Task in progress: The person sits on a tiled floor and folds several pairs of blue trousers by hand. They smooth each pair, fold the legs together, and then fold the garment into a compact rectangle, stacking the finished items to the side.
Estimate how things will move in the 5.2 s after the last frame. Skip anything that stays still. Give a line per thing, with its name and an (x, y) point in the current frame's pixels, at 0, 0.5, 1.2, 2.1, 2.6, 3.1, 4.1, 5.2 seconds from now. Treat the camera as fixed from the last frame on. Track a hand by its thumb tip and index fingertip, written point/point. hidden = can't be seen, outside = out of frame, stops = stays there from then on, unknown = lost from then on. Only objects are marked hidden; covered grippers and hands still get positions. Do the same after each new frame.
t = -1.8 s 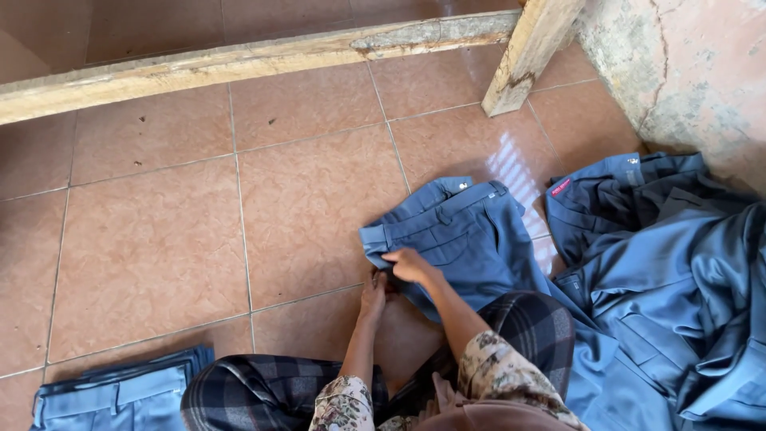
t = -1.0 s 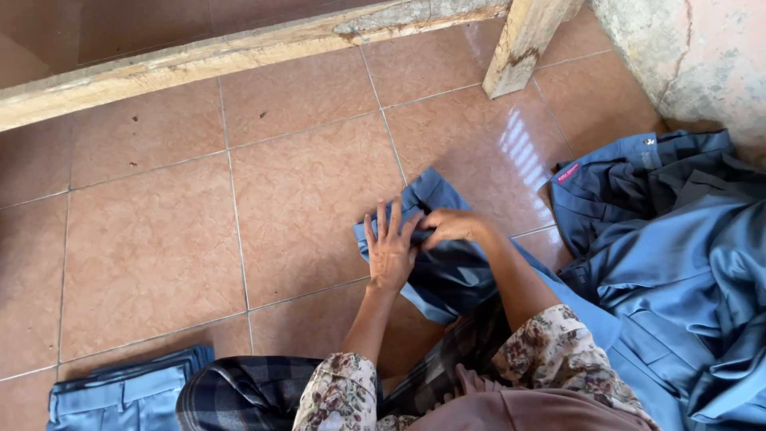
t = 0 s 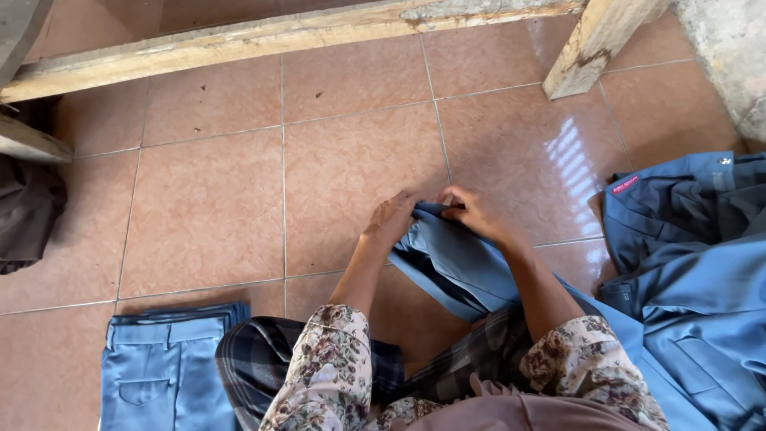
blue trousers: (461, 263) (442, 259) (451, 165) (370, 220) (349, 227) (290, 236) (287, 203) (315, 238)
left hand: (411, 219)/(424, 195) (383, 206)/(388, 193) (340, 164)/(349, 160) (375, 233)/(387, 254) (307, 230)/(313, 236) (275, 272)/(283, 289) (245, 185)/(263, 194) (361, 271)/(364, 262)
right hand: (441, 215)/(437, 202) (472, 245)/(476, 246) (542, 177)/(532, 165) (403, 259)/(404, 261) (420, 285)/(419, 283) (403, 266)/(411, 271) (479, 188)/(474, 188) (452, 259)/(483, 246)

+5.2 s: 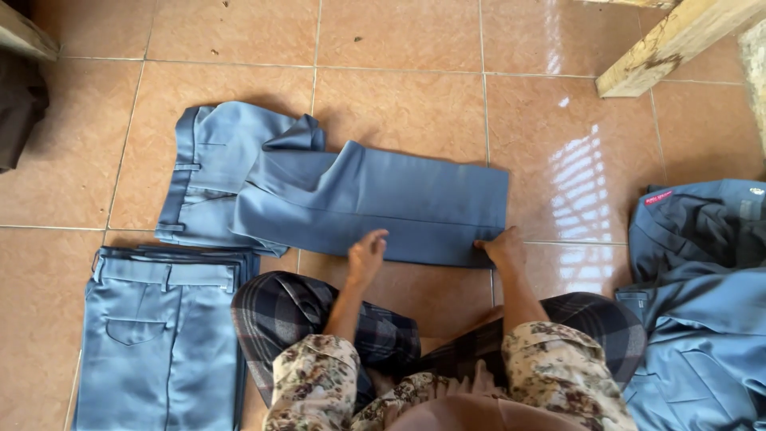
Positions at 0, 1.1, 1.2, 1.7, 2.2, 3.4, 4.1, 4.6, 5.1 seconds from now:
blue trousers: (335, 198) (327, 188) (327, 188) (329, 192) (333, 194) (325, 190) (331, 193) (333, 197) (394, 215)
left hand: (381, 240)/(386, 232) (301, 168)/(315, 159) (291, 169)/(304, 162) (313, 220)/(313, 238) (316, 230)/(306, 245) (384, 188)/(379, 166) (376, 229)/(363, 206) (369, 221)/(356, 204) (495, 260)/(485, 243)
right hand: (476, 243)/(508, 235) (493, 192)/(499, 174) (486, 196)/(492, 175) (482, 224)/(489, 206) (488, 229)/(499, 211) (452, 194)/(460, 174) (472, 223)/(502, 215) (471, 217)/(494, 206) (607, 217)/(614, 199)

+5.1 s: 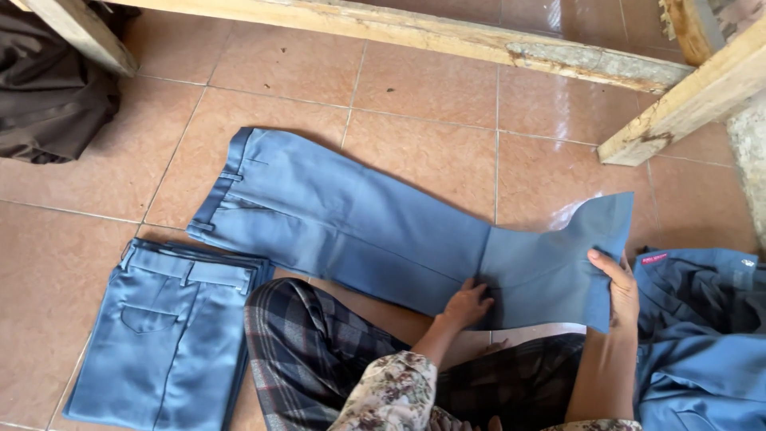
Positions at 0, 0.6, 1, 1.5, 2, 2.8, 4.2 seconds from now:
blue trousers: (401, 239) (365, 224) (361, 227) (360, 223) (360, 222) (366, 226) (418, 237)
left hand: (491, 298)/(483, 282) (385, 226)/(393, 239) (377, 243)/(368, 232) (417, 253)/(414, 233) (419, 241)/(418, 220) (383, 252)/(374, 230) (351, 223)/(366, 231)
right hand: (588, 252)/(596, 238) (427, 241)/(439, 216) (462, 273)/(470, 261) (442, 258)/(449, 241) (442, 248)/(446, 230) (484, 259)/(499, 246) (437, 223)/(454, 196)

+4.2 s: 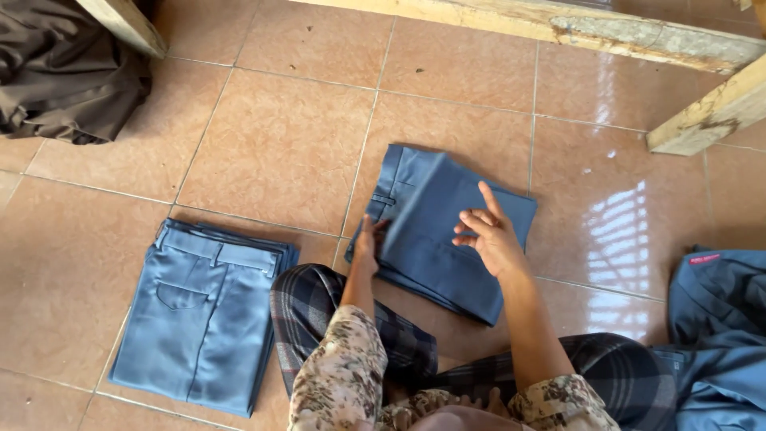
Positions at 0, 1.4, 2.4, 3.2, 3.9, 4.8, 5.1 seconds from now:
blue trousers: (443, 230) (443, 229) (446, 237) (395, 224) (435, 216) (456, 220) (453, 220)
left hand: (374, 213)/(389, 221) (403, 245)/(396, 221) (398, 247)/(373, 239) (383, 210)/(375, 208) (435, 258)/(422, 280) (379, 243)/(374, 237) (372, 237)/(369, 237)
right hand: (463, 218)/(483, 189) (472, 256)/(479, 236) (495, 245)/(512, 232) (437, 298)/(445, 266) (457, 271)/(478, 259) (507, 281)/(507, 273) (496, 288)/(504, 281)

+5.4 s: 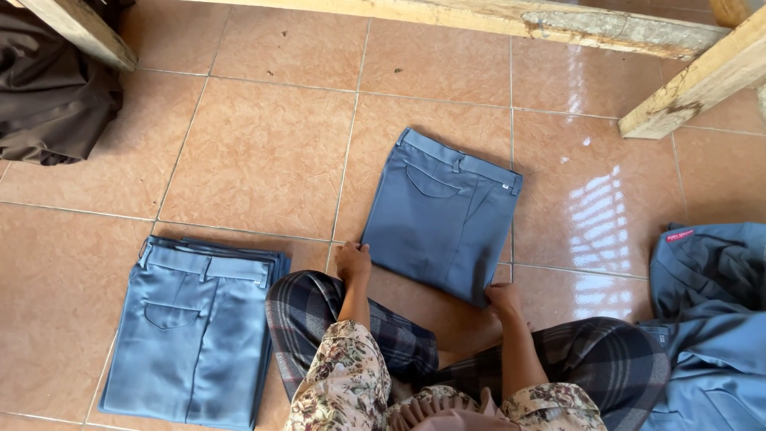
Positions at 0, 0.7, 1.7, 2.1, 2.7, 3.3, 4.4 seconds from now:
blue trousers: (443, 218) (442, 224) (448, 221) (444, 227) (431, 233) (400, 250) (187, 334)
left hand: (365, 245)/(359, 247) (359, 253)/(353, 259) (403, 232)/(390, 209) (393, 241)/(374, 224) (420, 276)/(404, 271) (355, 269)/(343, 255) (200, 402)/(177, 413)
right hand: (485, 291)/(488, 287) (496, 316)/(503, 318) (470, 250)/(490, 234) (481, 254)/(500, 236) (452, 269)/(460, 269) (474, 201)/(475, 199) (260, 269)/(269, 240)

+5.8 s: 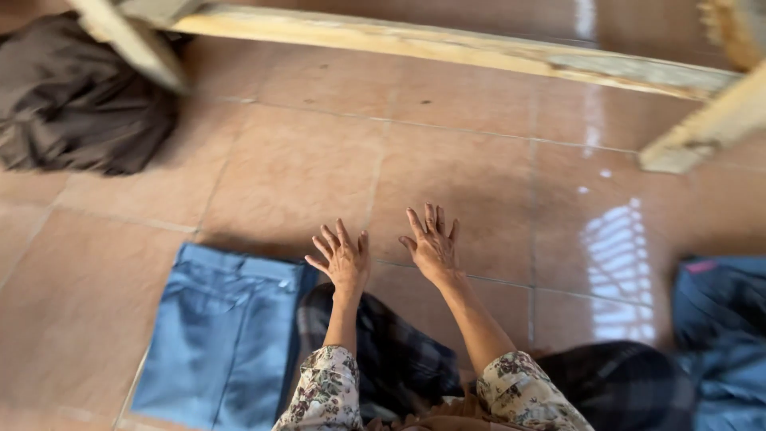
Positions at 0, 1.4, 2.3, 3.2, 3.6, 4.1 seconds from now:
blue trousers: (730, 389) outside outside outside outside (707, 379)
left hand: (364, 235)/(339, 223) outside (719, 369)/(703, 356) (703, 357)/(688, 312) (623, 274)/(635, 268) (542, 284)/(544, 279)
right hand: (403, 238)/(413, 212) outside outside outside (717, 336)/(746, 344) (666, 341)/(663, 333)

